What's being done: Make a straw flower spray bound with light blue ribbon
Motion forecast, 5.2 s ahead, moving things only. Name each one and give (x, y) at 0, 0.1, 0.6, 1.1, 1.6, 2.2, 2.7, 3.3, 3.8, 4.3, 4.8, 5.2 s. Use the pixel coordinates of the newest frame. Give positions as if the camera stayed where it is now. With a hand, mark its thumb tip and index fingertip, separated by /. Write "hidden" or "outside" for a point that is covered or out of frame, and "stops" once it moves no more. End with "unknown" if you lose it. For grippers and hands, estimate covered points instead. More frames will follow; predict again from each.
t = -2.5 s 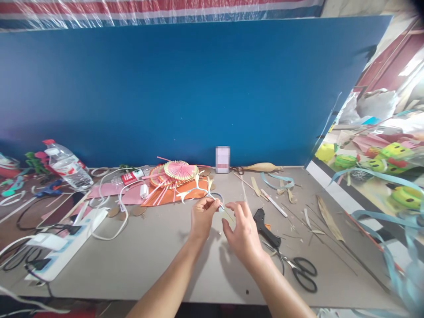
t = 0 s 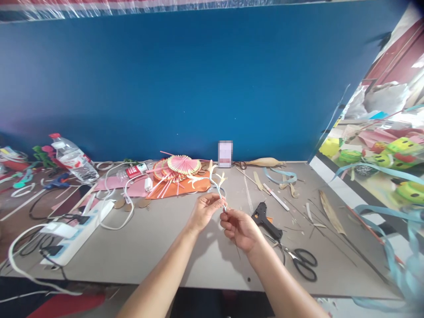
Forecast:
straw flower spray with light blue ribbon: (218, 188) (220, 187) (220, 186) (223, 188) (221, 192) (212, 193) (206, 188) (217, 190) (213, 188) (189, 184) (194, 187) (215, 187)
black hot glue gun: (264, 220) (264, 220) (264, 220) (264, 220) (264, 220) (264, 220) (264, 220) (264, 220) (264, 220) (209, 216) (209, 204) (209, 204)
left hand: (224, 201)/(225, 201) (225, 201)/(226, 202) (225, 200)/(227, 202) (230, 207)/(230, 208) (226, 204)/(226, 203) (215, 205)/(215, 205) (204, 196)/(204, 195) (210, 199)/(211, 198) (205, 196)/(206, 195) (184, 195)/(183, 194) (186, 199)/(186, 198) (208, 201)/(205, 196)
right hand: (227, 209)/(227, 211) (227, 208)/(228, 211) (227, 207)/(228, 212) (230, 205)/(229, 212) (227, 211)/(227, 216) (219, 223)/(218, 219) (217, 235)/(215, 234) (236, 235)/(232, 235) (272, 231)/(276, 232) (216, 229)/(221, 226) (210, 216)/(216, 211) (214, 216)/(212, 216)

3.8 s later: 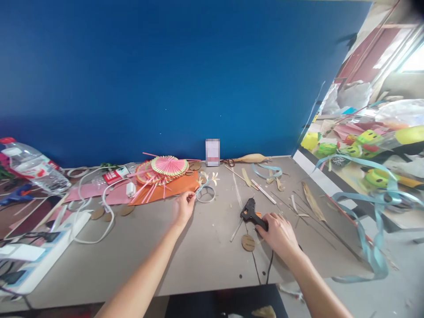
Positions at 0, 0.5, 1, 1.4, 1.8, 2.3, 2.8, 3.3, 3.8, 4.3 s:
straw flower spray with light blue ribbon: (201, 188) (175, 187) (179, 189) (201, 188) (227, 187) (234, 187) (231, 187) stops
black hot glue gun: (252, 216) (198, 218) (197, 204) stops
left hand: (193, 197)/(194, 196) (170, 198)/(169, 197) (172, 202)/(172, 201) (195, 203)/(192, 197) (227, 204)/(224, 201) (219, 221)/(217, 211) (171, 226)/(171, 222) (191, 238)/(191, 234) (208, 254)/(210, 251) (204, 253)/(204, 251)
right hand: (260, 225)/(264, 226) (205, 230)/(210, 227) (199, 217)/(205, 211) (203, 217)/(200, 217) (226, 210)/(226, 218) (239, 201)/(241, 206) (236, 199)/(235, 203) (248, 233)/(248, 217) (251, 255)/(249, 241) (270, 232)/(265, 226)

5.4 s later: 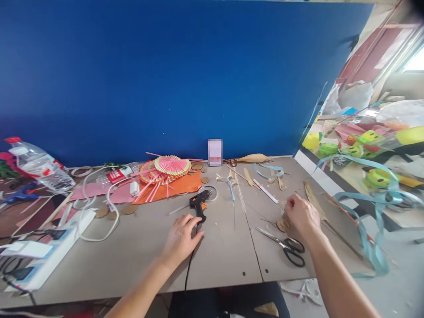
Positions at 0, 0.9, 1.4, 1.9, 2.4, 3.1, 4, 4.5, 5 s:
round brown disc: (283, 224) hidden hidden (302, 216) stops
flat pale straw strip: (248, 177) (248, 177) (248, 177) (248, 177) (248, 177) (248, 176) (224, 207) (237, 208) (230, 227)
left hand: (200, 231)/(203, 221) (206, 232)/(209, 223) (194, 269)/(201, 260) (185, 259)/(190, 252) (228, 254)/(234, 253) (224, 254)/(228, 257) (222, 197)/(228, 200) (219, 204)/(218, 204) (235, 217)/(236, 219)
right hand: (290, 204)/(289, 205) (278, 210)/(275, 212) (289, 209)/(286, 208) (312, 200)/(318, 202) (280, 185)/(278, 181) (252, 183)/(253, 183) (233, 223)/(237, 235) (257, 209)/(257, 214) (239, 205)/(235, 206)

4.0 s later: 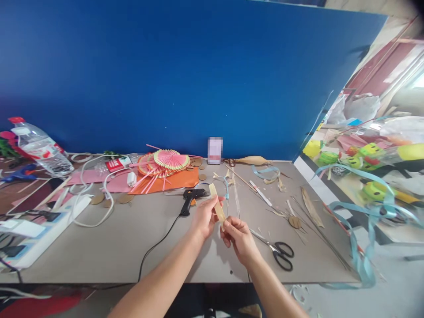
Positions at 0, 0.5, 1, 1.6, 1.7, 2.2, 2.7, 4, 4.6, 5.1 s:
flat pale straw strip: (218, 205) (230, 207) (222, 225) (223, 228) (223, 228) (224, 228) (224, 229) (237, 221) (231, 233) (234, 218)
left hand: (217, 195)/(223, 199) (213, 201)/(212, 201) (228, 216)/(228, 218) (225, 216)/(225, 218) (225, 217)/(225, 220) (226, 218)/(224, 222) (226, 219)/(225, 223) (242, 215)/(239, 219) (236, 224)/(233, 228) (228, 229)/(226, 232)
right hand: (225, 221)/(228, 234) (250, 210)/(250, 215) (232, 204)/(229, 205) (224, 218)/(228, 220) (225, 219)/(228, 221) (227, 220)/(229, 222) (226, 220)/(228, 223) (239, 210)/(241, 213) (236, 202)/(239, 205) (242, 203)/(245, 205)

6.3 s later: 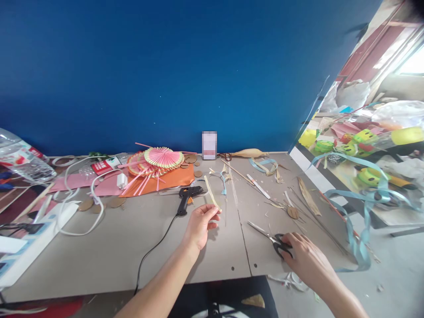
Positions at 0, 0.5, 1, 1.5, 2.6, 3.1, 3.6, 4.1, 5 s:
flat pale straw strip: (211, 193) (215, 192) (217, 191) (215, 190) (218, 189) (219, 190) (220, 191) (217, 191) (216, 191)
black-handled scissors: (275, 240) (249, 238) (242, 234) (243, 237) (245, 241) stops
left hand: (218, 207)/(218, 210) (220, 208)/(221, 212) (222, 210)/(223, 214) (222, 211)/(223, 216) (226, 213)/(227, 218) (227, 212)/(228, 217) (230, 213)/(230, 218) (228, 210)/(226, 213) (226, 208)/(226, 212)
right hand: (286, 250)/(284, 245) (250, 245)/(251, 240) (243, 245)/(247, 241) (243, 247)/(249, 244) (243, 248)/(251, 248) stops

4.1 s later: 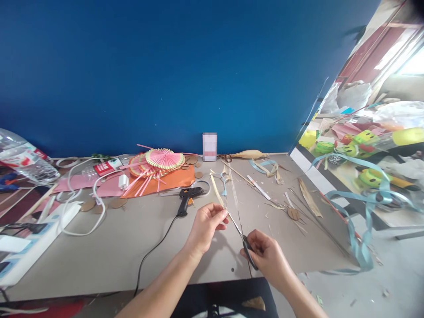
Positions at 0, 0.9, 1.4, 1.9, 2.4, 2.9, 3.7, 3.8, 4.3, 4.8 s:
flat pale straw strip: (217, 192) (215, 191) (214, 192) (216, 192) (218, 192) (226, 194) (233, 200) (234, 200) (235, 202) (239, 206)
black-handled scissors: (245, 242) (246, 241) (246, 241) (248, 241) (251, 244) (255, 244) stops
left hand: (227, 211)/(225, 214) (225, 209)/(225, 213) (225, 209)/(226, 213) (227, 211)/(227, 215) (227, 213)/(227, 216) (227, 218)/(226, 221) stops
right hand: (242, 250)/(251, 251) (245, 250)/(253, 250) (244, 249)/(254, 250) (246, 250)/(253, 251) (246, 251)/(255, 252) (252, 255)/(260, 254) (255, 253)/(263, 253) stops

